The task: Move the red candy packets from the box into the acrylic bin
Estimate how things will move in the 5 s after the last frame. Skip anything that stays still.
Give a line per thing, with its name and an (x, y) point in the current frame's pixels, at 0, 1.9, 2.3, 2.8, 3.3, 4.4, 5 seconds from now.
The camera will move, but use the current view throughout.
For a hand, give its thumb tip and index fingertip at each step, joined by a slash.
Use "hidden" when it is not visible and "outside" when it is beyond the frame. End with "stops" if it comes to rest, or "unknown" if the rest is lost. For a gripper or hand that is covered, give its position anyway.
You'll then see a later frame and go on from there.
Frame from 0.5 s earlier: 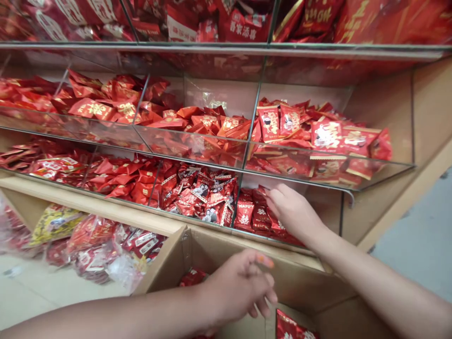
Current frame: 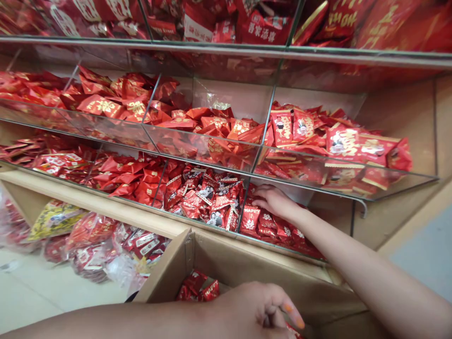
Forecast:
red candy packet: hidden hidden hidden hidden outside (292, 274) (289, 274)
left hand: outside/(301, 331) outside outside outside/(252, 331) (257, 335)/(258, 319) (302, 288)/(290, 256) (305, 296)/(291, 257)
right hand: (252, 201)/(252, 198) (251, 188)/(247, 185) (281, 197)/(276, 197) outside outside (306, 283)/(297, 274) (305, 279)/(299, 280)

